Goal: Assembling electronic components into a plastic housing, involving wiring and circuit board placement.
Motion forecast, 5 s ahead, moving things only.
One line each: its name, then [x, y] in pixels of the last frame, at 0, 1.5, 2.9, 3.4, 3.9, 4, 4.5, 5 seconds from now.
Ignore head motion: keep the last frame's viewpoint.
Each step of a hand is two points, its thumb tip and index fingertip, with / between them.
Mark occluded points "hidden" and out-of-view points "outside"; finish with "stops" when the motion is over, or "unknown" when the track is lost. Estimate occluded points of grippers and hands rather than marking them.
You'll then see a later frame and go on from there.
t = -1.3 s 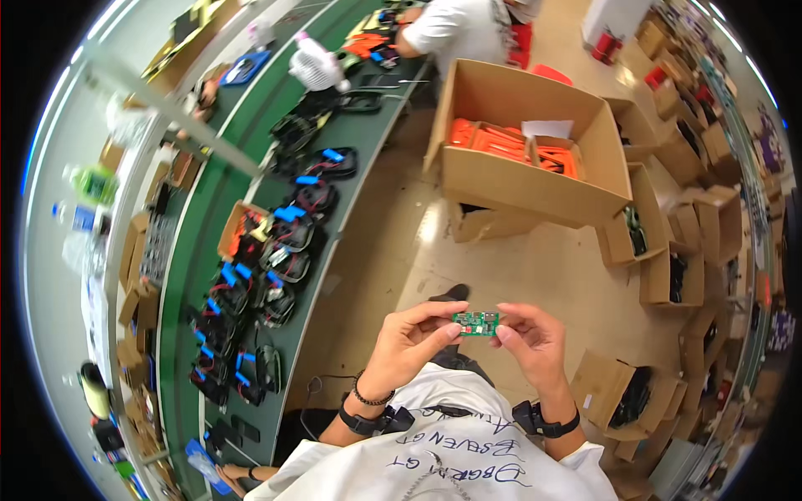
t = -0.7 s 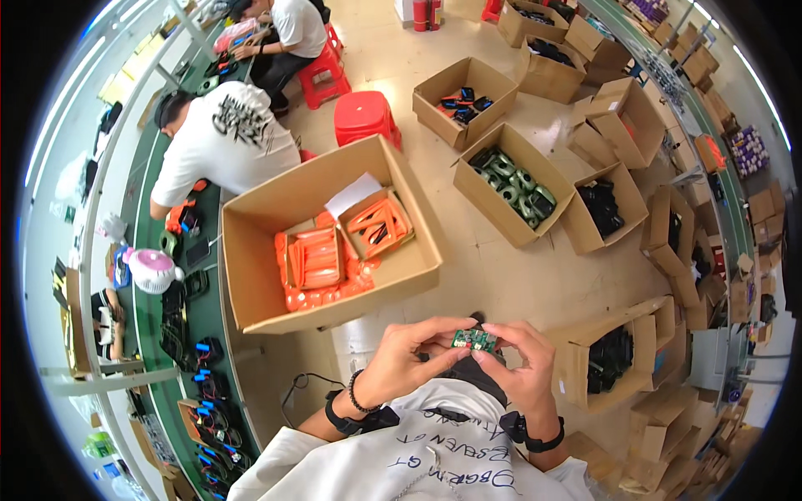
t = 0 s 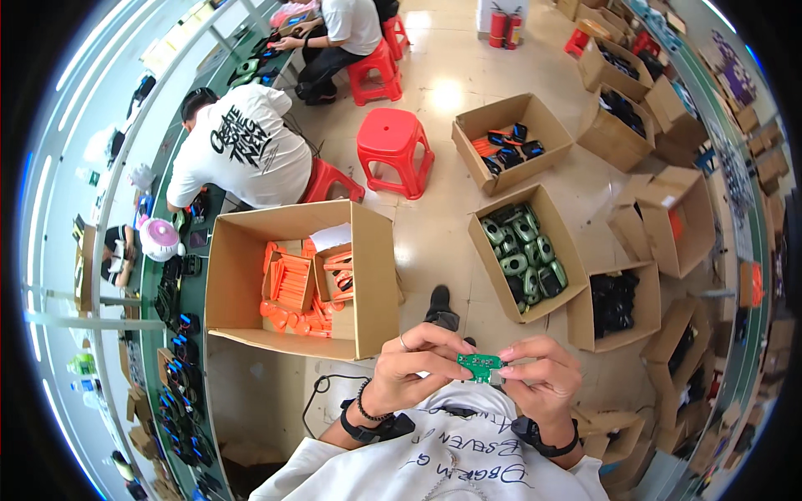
small green circuit board: [479, 366] [407, 32] [336, 14] outside [368, 1] [363, 4] [321, 38] [308, 47]
left hand: [459, 372]/[466, 372] [408, 36]/[398, 26] [331, 16]/[329, 12] [366, 0]/outside [369, 0]/outside [361, 3]/[354, 1] [320, 38]/[317, 41] [311, 43]/[304, 46]
right hand: [497, 370]/[504, 369] [418, 34]/[408, 27] [344, 17]/[337, 14] outside [375, 0]/[366, 3] [369, 5]/[361, 8] [324, 37]/[320, 39] [312, 41]/[312, 45]

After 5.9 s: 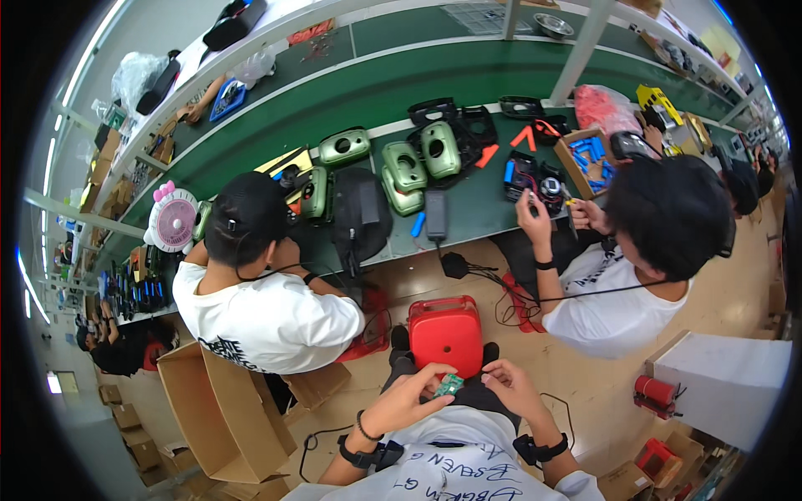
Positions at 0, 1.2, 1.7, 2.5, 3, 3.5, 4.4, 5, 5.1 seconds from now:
small green circuit board: [449, 386] [486, 211] [481, 214] [481, 214] hidden hidden hidden hidden hidden
small green circuit board with white sockets: [531, 200] [531, 200] [531, 200] [531, 200] [522, 200] [512, 191] [506, 201] stops
black and yellow cutting pliers: [570, 207] [577, 195] [555, 233] [538, 267] [534, 251] [526, 247] [517, 236] stops
left hand: [452, 400]/[454, 371] [489, 214]/[483, 196] [490, 237]/[485, 215] [509, 296]/[517, 266] [516, 194]/[513, 191] [499, 183]/[511, 186] [506, 216]/[503, 193] stops
right hand: [484, 378]/[485, 371] [579, 204]/[594, 187] [555, 228]/[561, 225] [519, 265]/[521, 258] [520, 262]/[530, 253] [509, 260]/[517, 247] [512, 249]/[521, 242] [516, 245]/[523, 236] [516, 245]/[523, 235]

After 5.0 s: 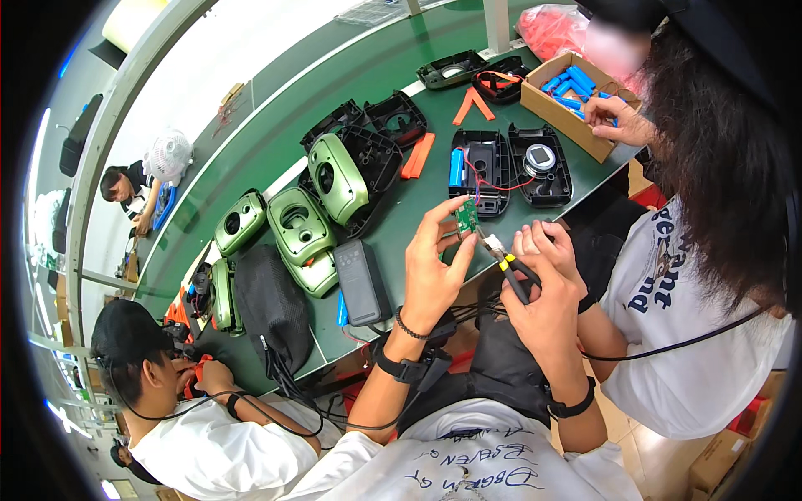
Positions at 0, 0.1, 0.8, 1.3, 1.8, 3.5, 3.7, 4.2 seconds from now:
small green circuit board with white sockets: [467, 217] [468, 218] [464, 230] [476, 221] [439, 219] [462, 225] stops
black and yellow cutting pliers: [506, 262] [507, 262] [526, 270] [532, 264] [496, 260] [526, 266] [510, 264] [507, 264]
left hand: [473, 240]/[459, 200] [473, 239]/[461, 200] [456, 230]/[458, 228] [487, 228]/[484, 219] [456, 235]/[450, 219] [475, 241]/[469, 225] stops
right hand: [513, 284]/[520, 264] [512, 282]/[519, 261] [518, 291]/[531, 272] [528, 287]/[531, 244] [499, 282]/[511, 252] [528, 297]/[536, 266] [515, 294]/[524, 261] [511, 291]/[522, 260]

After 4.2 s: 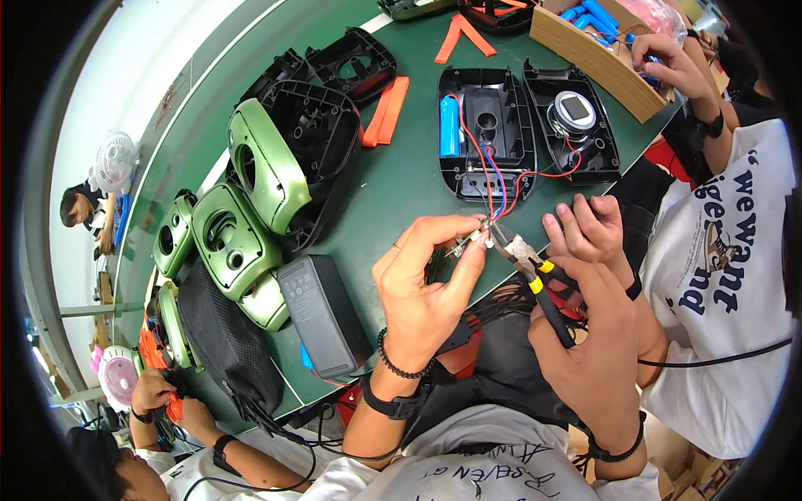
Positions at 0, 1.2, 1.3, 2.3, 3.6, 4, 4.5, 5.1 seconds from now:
black and yellow cutting pliers: [535, 272] [555, 265] [549, 273] [542, 270] [540, 265] [550, 263] [549, 263] [529, 272]
right hand: [541, 313]/[556, 265] [551, 312]/[552, 271] [554, 313]/[564, 264] [551, 305]/[566, 257] [549, 300]/[564, 246] [559, 307]/[562, 258] [558, 298]/[567, 242] [536, 311]/[549, 269]

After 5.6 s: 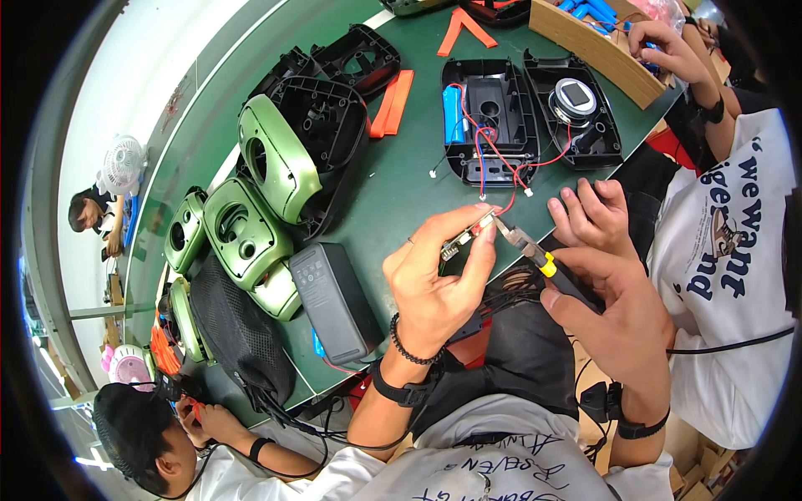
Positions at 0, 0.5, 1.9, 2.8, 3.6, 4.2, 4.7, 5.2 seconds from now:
small green circuit board: hidden hidden [434, 256] [434, 256] [375, 301] [423, 287] hidden hidden
small green circuit board with white sockets: [467, 235] [469, 222] [389, 177] [605, 152] [709, 114] stops
black and yellow cutting pliers: [543, 261] [589, 243] [509, 314] [546, 330] [426, 247] [385, 250] stops
black housing half with blue battery: [487, 121] [487, 121] [487, 121] [487, 121] [487, 121] [487, 121] [485, 118] [457, 155]
black housing half with speaker mount: [573, 110] [573, 110] [573, 110] [573, 110] [573, 110] [573, 110] [593, 102] [549, 139]
round silver speaker: [573, 99] [573, 99] [573, 99] [573, 99] [573, 99] [573, 99] [595, 107] [553, 143]
left hand: [484, 229]/[479, 207] [485, 213]/[477, 194] [399, 179]/[387, 162] [623, 178]/[598, 155] [388, 309]/[341, 256] [436, 300]/[414, 257] [463, 168]/[437, 141] [445, 221]/[419, 189]
right hand: [547, 302]/[547, 274] [583, 279]/[589, 224] [500, 334]/[525, 279] [519, 349]/[552, 302] [443, 275]/[443, 226] [521, 161]/[505, 109] [617, 136]/[620, 101] [574, 190]/[582, 138]

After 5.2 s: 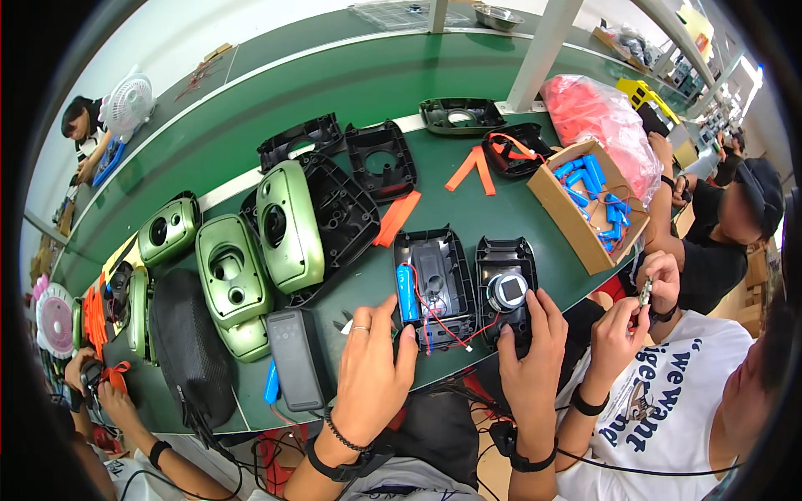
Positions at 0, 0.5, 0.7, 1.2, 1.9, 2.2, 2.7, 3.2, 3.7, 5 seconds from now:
small green circuit board: hidden hidden [447, 376] [456, 360] [450, 374] [377, 412] [373, 418] [326, 391] [303, 342] [357, 320]
black housing half with blue battery: [434, 286] [404, 289] stops
black housing half with speaker mount: [506, 291] [481, 299] [481, 299] [485, 305] [476, 308] stops
round silver speaker: [508, 291] [487, 303] [486, 304] [488, 302] [485, 304] [476, 308] stops
left hand: [407, 331]/[394, 299] [379, 333]/[370, 297] [470, 388]/[475, 360] [467, 367]/[474, 354] [468, 390]/[477, 353] [371, 430]/[389, 390] [372, 433]/[386, 400] [337, 410]/[316, 364] [311, 358]/[293, 305] [353, 329]/[351, 289]
right hand: [511, 331]/[532, 293] [518, 324]/[528, 290] [496, 321]/[489, 284] [485, 319]/[493, 286] [480, 323]/[494, 289] [493, 330]/[493, 313] [471, 314]/[475, 307] [441, 323]/[431, 303] [425, 294]/[415, 266] [383, 328]/[384, 317]

